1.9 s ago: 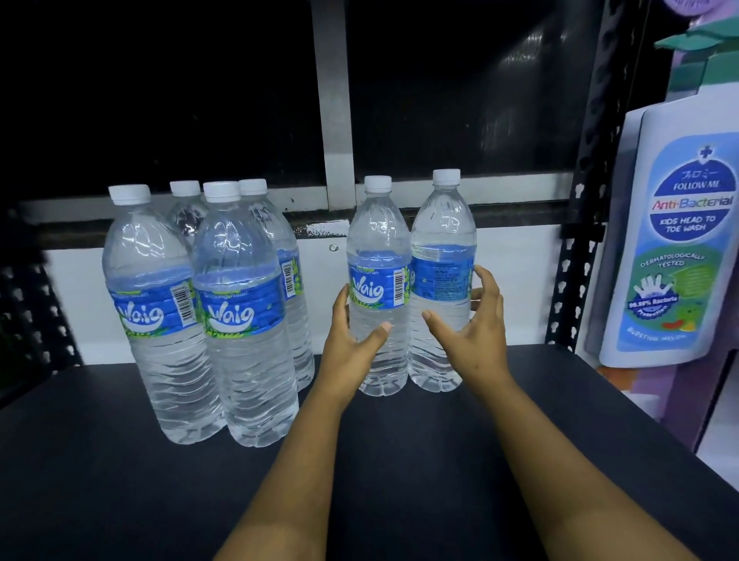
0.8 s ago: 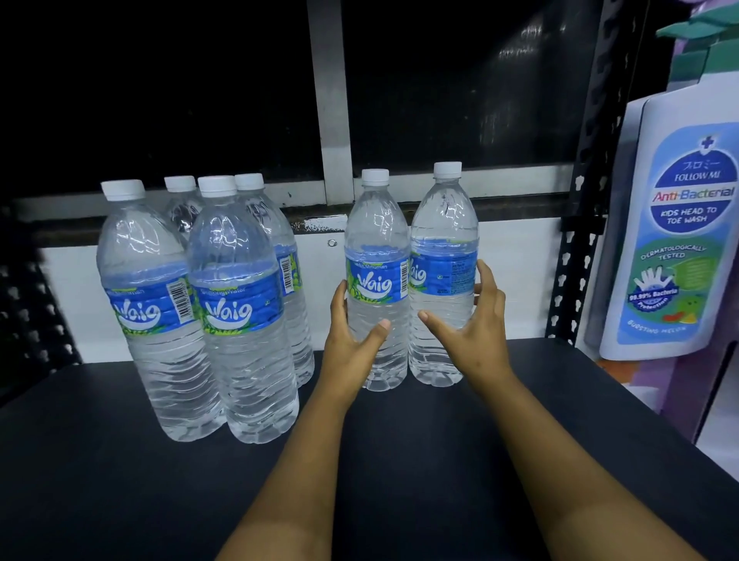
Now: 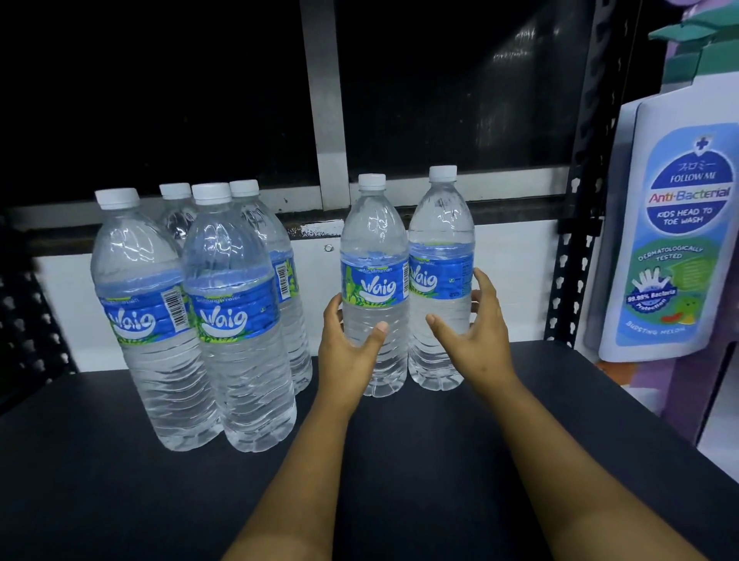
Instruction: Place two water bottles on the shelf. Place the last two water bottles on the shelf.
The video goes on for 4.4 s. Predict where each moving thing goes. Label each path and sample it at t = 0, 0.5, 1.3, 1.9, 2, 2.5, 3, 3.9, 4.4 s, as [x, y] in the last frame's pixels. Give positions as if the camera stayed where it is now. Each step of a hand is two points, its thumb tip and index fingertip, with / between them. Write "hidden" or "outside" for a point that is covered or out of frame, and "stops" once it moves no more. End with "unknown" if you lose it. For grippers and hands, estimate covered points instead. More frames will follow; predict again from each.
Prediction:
left hand: [384, 324]/[347, 291] [389, 325]/[349, 293] [397, 330]/[343, 282] [397, 330]/[342, 282] [397, 330]/[343, 282] [391, 349]/[346, 296] [408, 399]/[379, 355] [384, 549]/[351, 478] outside
right hand: [427, 316]/[472, 268] [429, 317]/[466, 273] [428, 320]/[475, 266] [438, 319]/[473, 266] [438, 320]/[473, 266] [443, 330]/[465, 282] [447, 383]/[461, 344] [443, 538]/[465, 459] outside

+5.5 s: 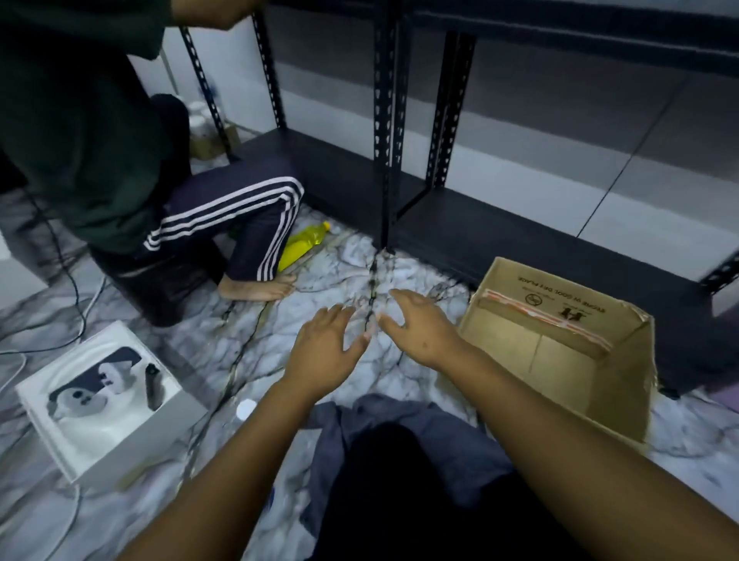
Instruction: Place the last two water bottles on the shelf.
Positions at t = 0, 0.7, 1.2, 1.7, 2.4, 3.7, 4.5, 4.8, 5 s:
clear water bottle with blue label: hidden [236, 475] [233, 490] [228, 467] [214, 444] [225, 427] [245, 407] [273, 370] [294, 335]
clear water bottle with blue label: [251, 419] [251, 419] [246, 424] [240, 413] [230, 393] [255, 382] [296, 379] [321, 349] [342, 320]
left hand: [369, 332]/[351, 307] [255, 459]/[231, 430] [257, 495]/[209, 467] [251, 466]/[207, 447] [235, 440]/[190, 423] [242, 416]/[198, 397] [259, 392]/[224, 365] [286, 359]/[256, 326] [306, 328]/[276, 294]
right hand: [378, 314]/[391, 286] [256, 434]/[267, 390] [244, 443]/[258, 396] [243, 432]/[253, 386] [231, 411]/[237, 367] [250, 390]/[268, 350] [288, 378]/[306, 341] [311, 351]/[330, 317] [330, 325]/[348, 295]

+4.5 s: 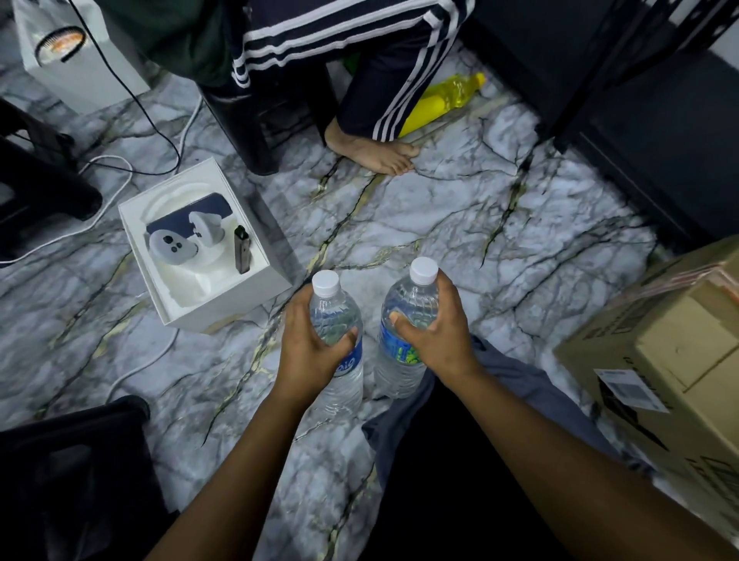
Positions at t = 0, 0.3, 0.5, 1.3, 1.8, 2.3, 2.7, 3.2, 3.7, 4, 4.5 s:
clear water bottle with blue label: [337, 347] [384, 322] [431, 290] outside outside hidden hidden hidden hidden hidden hidden
clear water bottle with blue label: [406, 332] [452, 311] [502, 288] outside outside hidden hidden hidden hidden hidden hidden
left hand: [356, 329]/[320, 278] [401, 304]/[372, 246] [445, 276]/[415, 209] outside outside unknown
right hand: [392, 314]/[424, 271] [433, 294]/[469, 252] [475, 273]/[513, 230] outside outside unknown

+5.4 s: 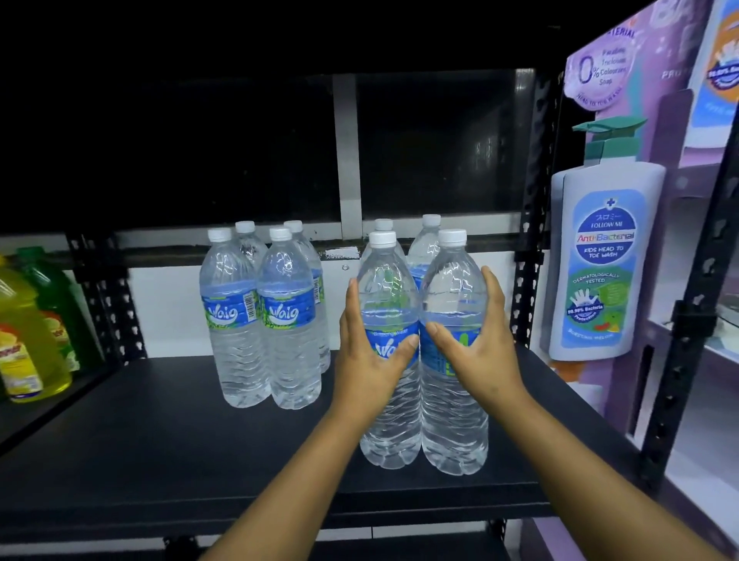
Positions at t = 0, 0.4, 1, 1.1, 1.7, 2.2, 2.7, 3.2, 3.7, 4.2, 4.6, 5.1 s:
clear water bottle with blue label: [388, 350] [385, 350] [384, 335] [383, 332] [382, 319] [382, 314] stops
clear water bottle with blue label: [454, 350] [454, 350] [445, 336] [443, 332] [437, 318] [436, 315] [436, 313] stops
left hand: [413, 338]/[352, 280] [415, 380]/[359, 324] [414, 358]/[358, 309] [415, 354]/[360, 306] [414, 337]/[358, 296] [415, 332]/[359, 296] [416, 331]/[361, 293] [414, 330]/[361, 290] [416, 331]/[361, 291] [401, 337]/[358, 300] [398, 342]/[359, 298] [398, 345]/[358, 303]
right hand: [426, 324]/[482, 266] [433, 362]/[496, 292] [423, 344]/[482, 285] [423, 341]/[478, 283] [421, 328]/[469, 278] [421, 325]/[466, 277] [422, 321]/[466, 273] [421, 321]/[466, 275] [417, 321]/[460, 279] [438, 336]/[455, 293] [435, 334]/[460, 291] [430, 333]/[461, 291]

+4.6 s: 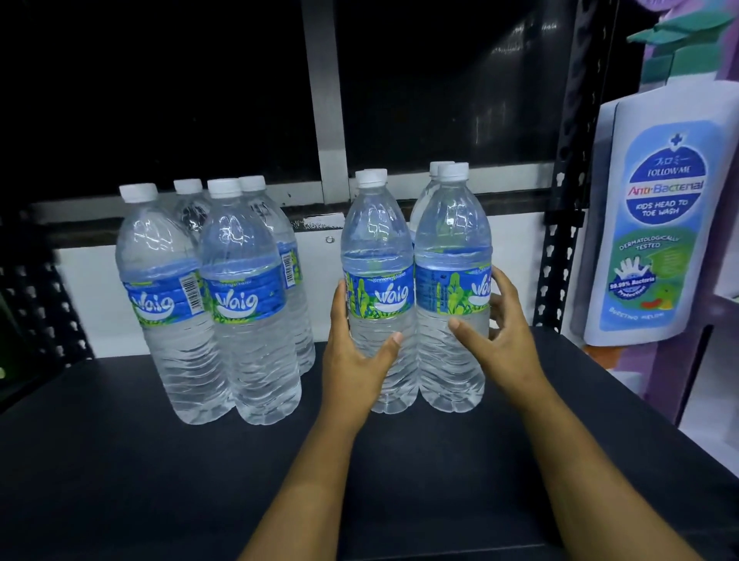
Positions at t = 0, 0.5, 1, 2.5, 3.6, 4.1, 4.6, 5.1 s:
left hand: [399, 335]/[344, 278] [399, 340]/[343, 285] [406, 343]/[344, 285] [404, 340]/[345, 287] [409, 344]/[348, 284] [411, 344]/[344, 285] [400, 340]/[347, 292] [399, 403]/[357, 344]
right hand: [448, 325]/[481, 264] [442, 323]/[483, 264] [438, 329]/[486, 262] [441, 330]/[491, 259] [442, 329]/[488, 262] [445, 330]/[488, 263] [446, 331]/[484, 271] [448, 392]/[476, 332]

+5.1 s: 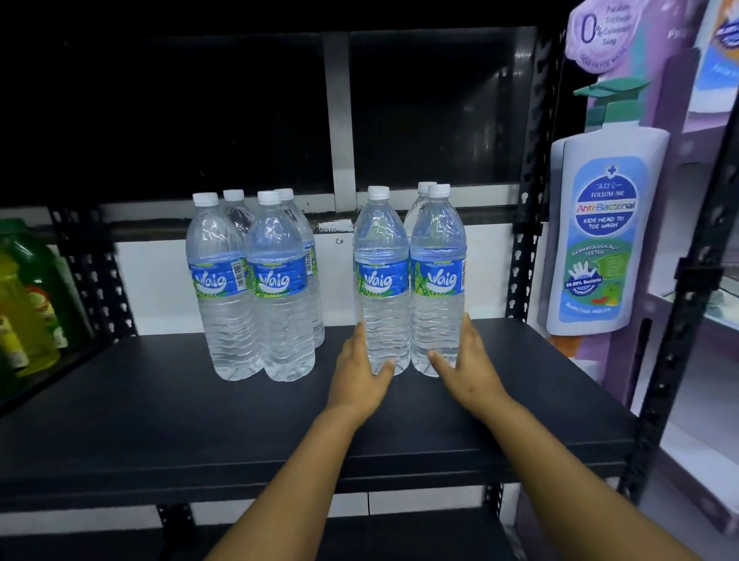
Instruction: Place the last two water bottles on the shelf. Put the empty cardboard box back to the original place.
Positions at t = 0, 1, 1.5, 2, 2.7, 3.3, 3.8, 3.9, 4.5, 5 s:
left hand: [392, 360]/[361, 318] [353, 389]/[342, 365] [365, 419]/[346, 387] [368, 419]/[339, 375] [317, 191]/[289, 198] [16, 255]/[114, 241] outside/[201, 523] outside outside outside
right hand: [428, 353]/[451, 310] [392, 390]/[417, 366] [405, 422]/[426, 396] [427, 419]/[444, 378] [437, 213]/[458, 225] [250, 247]/[392, 226] outside/[506, 529] outside outside outside

